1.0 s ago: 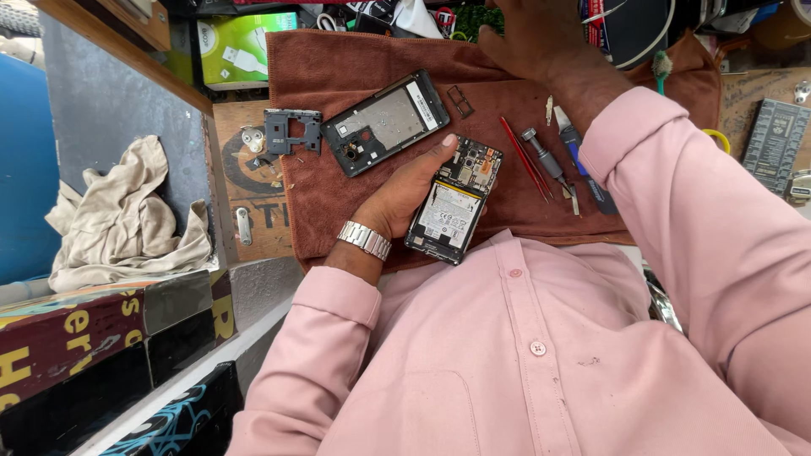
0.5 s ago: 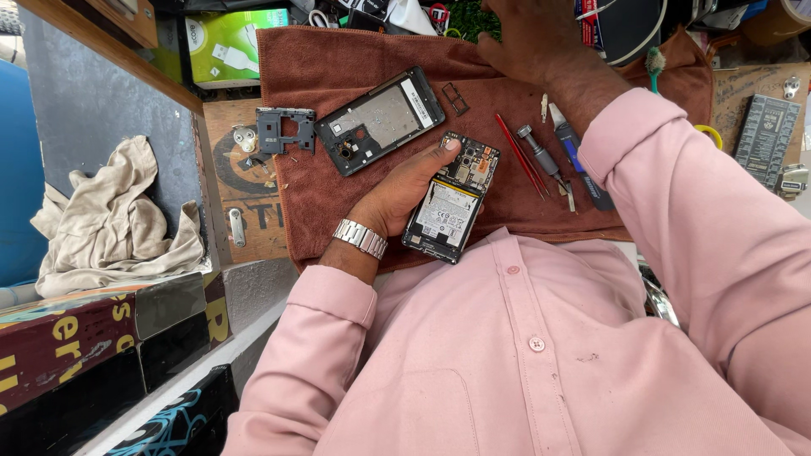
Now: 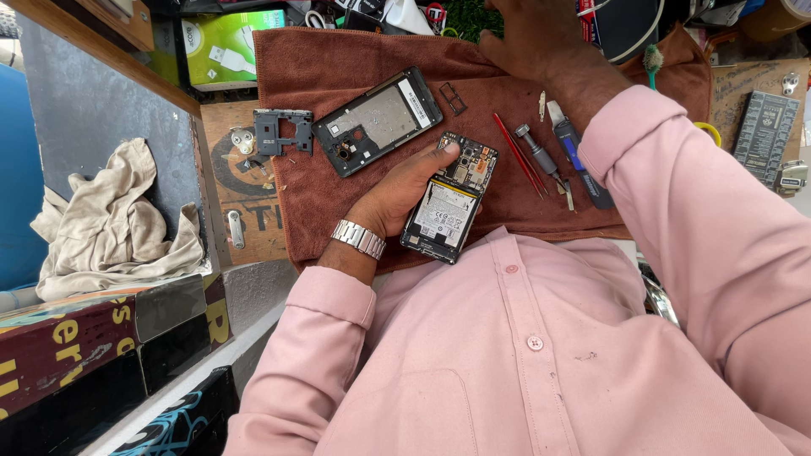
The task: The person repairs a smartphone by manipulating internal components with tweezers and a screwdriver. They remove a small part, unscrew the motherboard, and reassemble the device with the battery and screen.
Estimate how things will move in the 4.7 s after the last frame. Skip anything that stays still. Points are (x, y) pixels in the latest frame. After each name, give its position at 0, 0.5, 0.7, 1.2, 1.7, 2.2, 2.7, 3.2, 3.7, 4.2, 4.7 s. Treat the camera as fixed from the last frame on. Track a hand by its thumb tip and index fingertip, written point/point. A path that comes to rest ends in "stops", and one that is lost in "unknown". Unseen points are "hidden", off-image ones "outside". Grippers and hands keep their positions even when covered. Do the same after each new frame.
opened smartphone with exposed battery and motherboard: (449, 198) (457, 186) (459, 185) (459, 183) (451, 183) stops
small black phone component with flex connector: (345, 149) (345, 149) (345, 149) (345, 149) (345, 149) (345, 149) (345, 149) (345, 149) (345, 149) (341, 147) (403, 164)
left hand: (453, 151)/(470, 161) (457, 185)/(463, 147) (463, 185)/(463, 138) (468, 164)/(464, 140) (465, 136)/(453, 133) (133, 155)/(125, 156) (154, 157)/(146, 162) (169, 127)/(161, 127) (332, 142)/(316, 131) (356, 151)/(343, 139) (457, 171)/(457, 160)
right hand: (485, 38)/(495, 12) (536, 146)/(544, 127) (536, 202)/(544, 185) (540, 188)/(552, 180) (539, 189)/(552, 181) (534, 187)/(546, 182) stops

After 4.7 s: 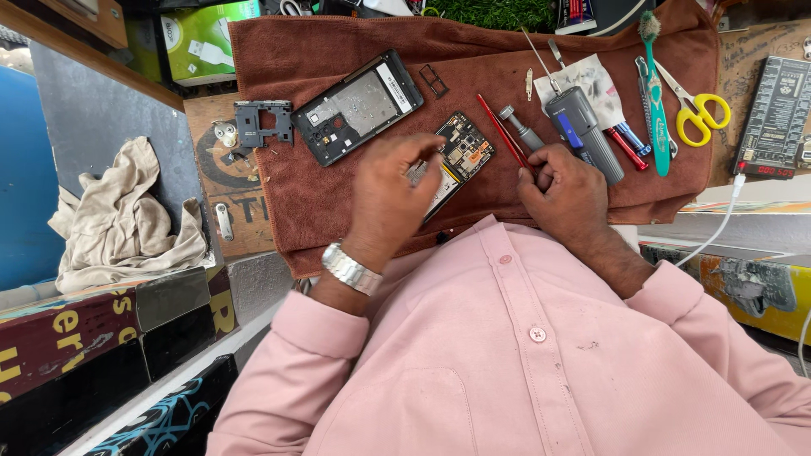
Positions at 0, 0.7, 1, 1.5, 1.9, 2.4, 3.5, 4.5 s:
small black phone component with flex connector: (388, 152) (476, 173) (485, 164) (478, 158) (474, 163) (471, 165) (469, 168) (471, 158)
left hand: (438, 158)/(438, 146) (476, 175)/(469, 171) (448, 196)/(430, 145) (470, 197)/(428, 129) (452, 169)/(422, 120) (454, 156)/(426, 122) (474, 187)/(471, 153) (462, 161)/(453, 145)
right hand: (524, 171)/(536, 164) (482, 184)/(488, 173) (490, 171)/(497, 163) (487, 164)/(490, 154) (484, 170)/(484, 159) (478, 173)/(480, 160) (481, 175)/(480, 166) (482, 169)/(481, 156)

